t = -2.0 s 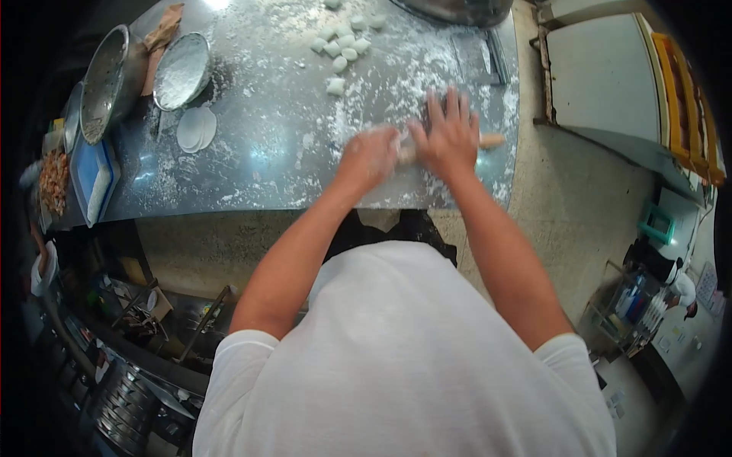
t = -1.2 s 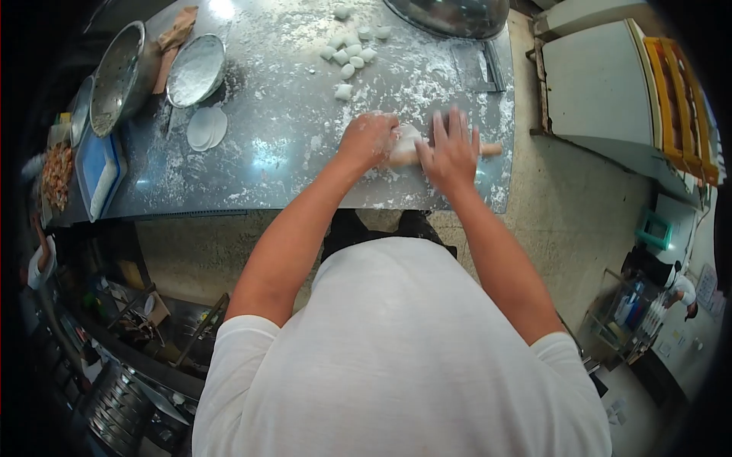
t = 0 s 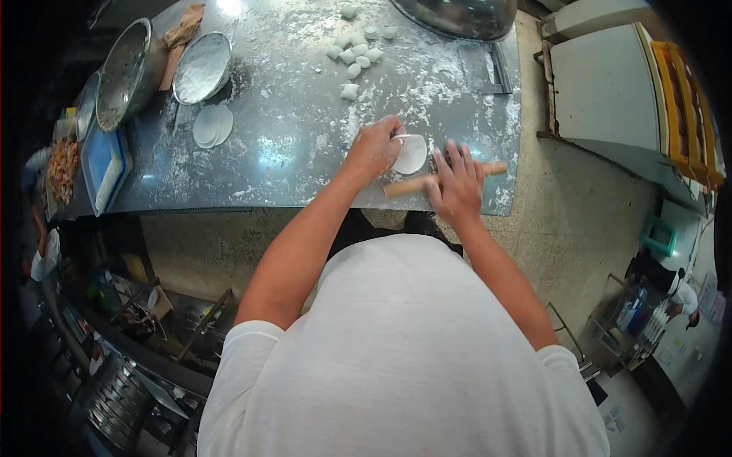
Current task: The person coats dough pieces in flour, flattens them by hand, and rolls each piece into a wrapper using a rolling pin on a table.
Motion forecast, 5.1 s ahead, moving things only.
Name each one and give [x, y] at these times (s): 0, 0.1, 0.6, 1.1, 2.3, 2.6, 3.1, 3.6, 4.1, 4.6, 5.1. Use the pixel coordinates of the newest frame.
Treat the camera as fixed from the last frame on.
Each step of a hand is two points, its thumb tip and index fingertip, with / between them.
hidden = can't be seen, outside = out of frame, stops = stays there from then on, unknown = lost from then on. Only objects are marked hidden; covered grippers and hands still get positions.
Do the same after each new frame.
wooden rolling pin: [445, 179] [446, 187] [446, 185] [444, 176] [452, 164] [452, 166] [450, 163] [452, 165] [453, 166] [474, 173] [473, 173]
flat round dough wrapper: [408, 154] [408, 161] [406, 156] [395, 151] [208, 126] stops
left hand: [398, 138]/[398, 126] [393, 154]/[391, 145] [391, 146]/[392, 139] [391, 146]/[389, 141] [355, 94]/[358, 76] [194, 69]/[198, 55] [218, 64]/[221, 58] [225, 60]/[229, 51] [228, 65]/[227, 54] [344, 78]/[343, 69] [423, 111]/[411, 81]
right hand: [427, 176]/[438, 146] [427, 189]/[437, 159] [429, 189]/[439, 161] [429, 181]/[438, 151] [447, 156]/[462, 143] [448, 157]/[462, 145] [446, 155]/[462, 143] [447, 156]/[461, 145] [443, 161]/[458, 146] [460, 164]/[477, 147] [461, 184]/[470, 163]

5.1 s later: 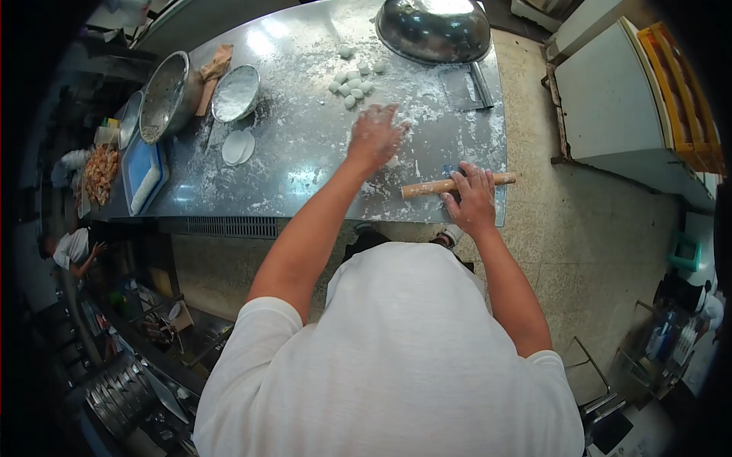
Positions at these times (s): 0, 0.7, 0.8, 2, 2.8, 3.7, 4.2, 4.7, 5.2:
wooden rolling pin: [459, 184] [452, 178] [451, 178] [448, 175] [434, 152] [430, 190] [429, 188] [430, 187] [424, 154]
white dough piece: [386, 161] [386, 161] [386, 161] hidden [399, 161] [400, 173] [399, 171] [396, 170] [393, 160]
left hand: [405, 129]/[394, 105] [408, 122]/[408, 107] [391, 131]/[394, 123] [242, 89]/[245, 85] [393, 144]/[391, 140] [387, 167]/[387, 162] [389, 162]/[385, 156] [388, 160]/[384, 153] [385, 145]/[383, 138]
right hand: [448, 195]/[455, 175] [437, 188]/[447, 168] [437, 186]/[447, 166] [433, 180]/[446, 164] [407, 122]/[422, 96] [414, 189]/[424, 162] [414, 187]/[423, 161] [415, 193]/[425, 165] [400, 130]/[416, 104]

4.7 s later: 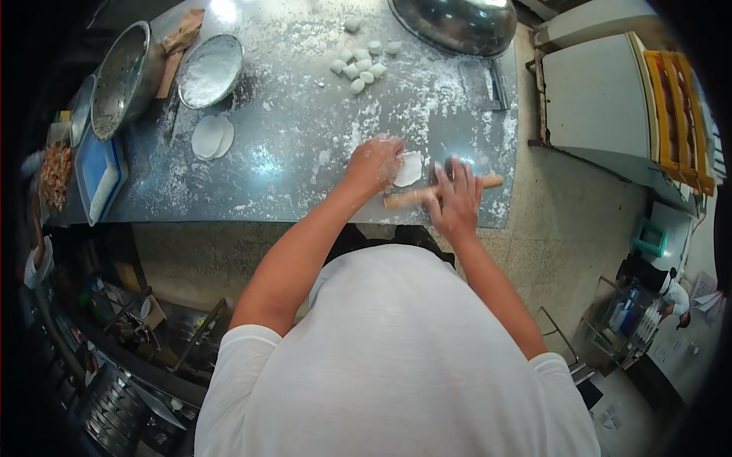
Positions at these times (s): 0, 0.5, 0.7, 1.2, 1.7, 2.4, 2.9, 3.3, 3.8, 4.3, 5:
wooden rolling pin: [444, 191] [442, 156] [443, 199] [439, 158] [437, 142] [433, 136] [440, 189] [439, 151] [450, 178] [447, 174] [443, 170]
white dough piece: [407, 169] [406, 159] [404, 167] [403, 151] [398, 142] [396, 140] [399, 160] [402, 146] [353, 168] [213, 135] [213, 136]
white dough piece: [337, 66] [337, 66] [337, 66] [337, 66] [337, 66] [337, 66] [337, 66] [337, 66] [337, 66] [337, 66] [308, 59]
left hand: [400, 159]/[395, 150] [401, 144]/[397, 134] [396, 155]/[390, 146] [396, 143]/[395, 132] [393, 144]/[389, 133] [392, 130]/[388, 117] [392, 157]/[391, 151] [402, 139]/[395, 129] [353, 160]/[344, 151] [198, 136]/[184, 130] [312, 61]/[316, 53]
right hand: [428, 196]/[439, 167] [417, 127]/[437, 99] [429, 201]/[441, 174] [416, 128]/[435, 101] [406, 112]/[424, 83] [401, 94]/[419, 66] [426, 196]/[436, 168] [412, 119]/[427, 90] [438, 182]/[443, 159] [437, 172]/[446, 154] [433, 167]/[448, 156]

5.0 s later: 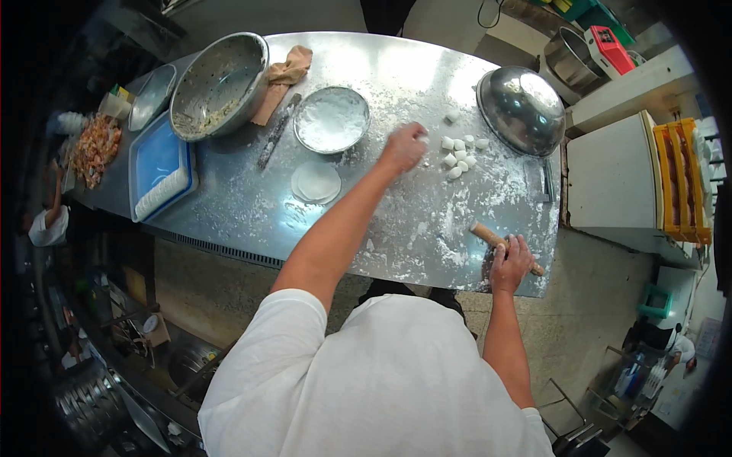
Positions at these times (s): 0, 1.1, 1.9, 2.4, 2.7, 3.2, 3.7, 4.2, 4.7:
wooden rolling pin: [507, 249] [513, 239] [515, 245] [521, 262] [522, 262] [521, 262] [519, 261] stops
white dough piece: [421, 139] hidden [350, 110] hidden hidden hidden hidden hidden [353, 118]
left hand: [426, 143]/[428, 135] [346, 130]/[341, 125] [357, 112]/[358, 101] [493, 238]/[488, 225] [509, 221]/[505, 199] [505, 220]/[506, 196] [476, 229]/[477, 215] [329, 143]/[332, 137] [361, 118]/[355, 107]
right hand: [501, 246]/[511, 238] [506, 239]/[519, 230] [509, 248]/[519, 237] [514, 269]/[523, 254] [514, 269]/[523, 254] [512, 269]/[521, 255] [512, 267]/[521, 253] [507, 259]/[519, 247] [506, 263]/[517, 251]

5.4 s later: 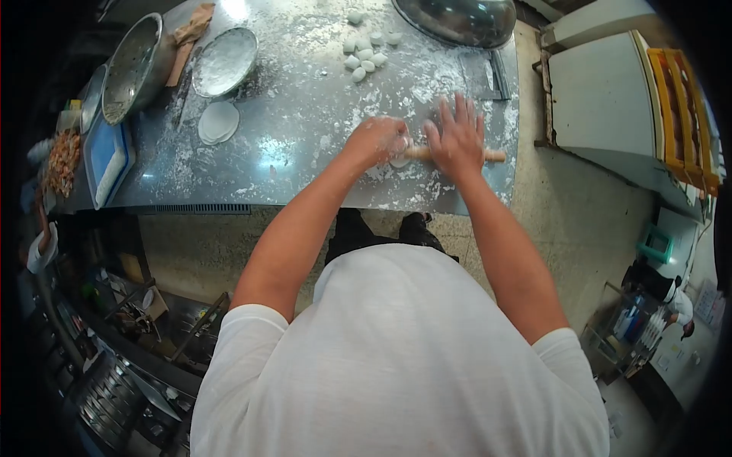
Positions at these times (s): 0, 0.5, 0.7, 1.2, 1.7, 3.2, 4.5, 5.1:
wooden rolling pin: [448, 154] [444, 146] [440, 181] [438, 178] [440, 170] [444, 138] [441, 179] [440, 180]
white dough piece: [400, 153] [406, 151] [408, 164] [406, 161] [402, 154] [404, 141] [401, 150] [376, 159]
left hand: [402, 137]/[399, 133] [401, 140]/[398, 133] [396, 155]/[395, 151] [400, 150]/[397, 142] [394, 140]/[391, 135] [402, 126]/[402, 116] [392, 137]/[393, 133] [374, 153]/[376, 148]
right hand: [428, 125]/[444, 98] [421, 115]/[439, 89] [426, 177]/[436, 150] [423, 173]/[434, 147] [426, 164]/[438, 139] [419, 107]/[432, 81] [429, 186]/[436, 159] [433, 187]/[438, 161]

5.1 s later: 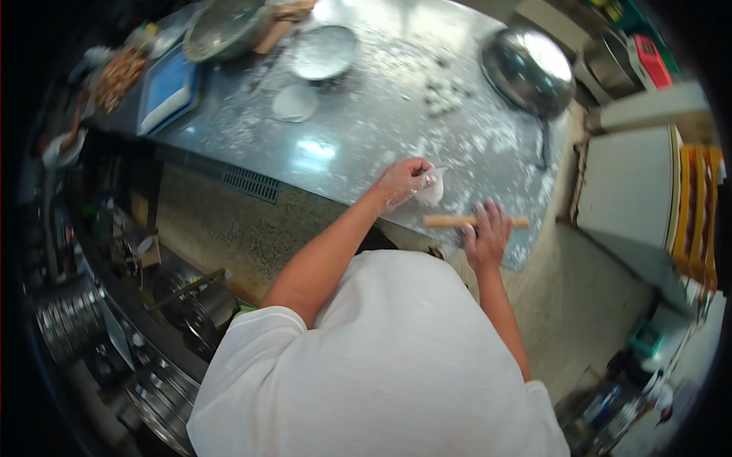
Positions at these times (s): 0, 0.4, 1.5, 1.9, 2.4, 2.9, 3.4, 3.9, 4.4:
white dough piece: [429, 186] [331, 122] [299, 102] stops
left hand: [430, 180]/[432, 177] [317, 112]/[318, 106] [318, 44]/[325, 39] [332, 56]/[337, 51] [331, 67]/[338, 59] [458, 158]/[462, 150] [484, 169]/[493, 143] [478, 145]/[480, 132] [468, 195]/[475, 190]
right hand: [469, 226]/[479, 204] [477, 211]/[488, 198] [478, 209]/[491, 199] [477, 207]/[491, 198] [477, 210]/[491, 202] [480, 223]/[493, 210] [482, 233]/[494, 218] [482, 231]/[495, 217] [474, 234]/[489, 218]

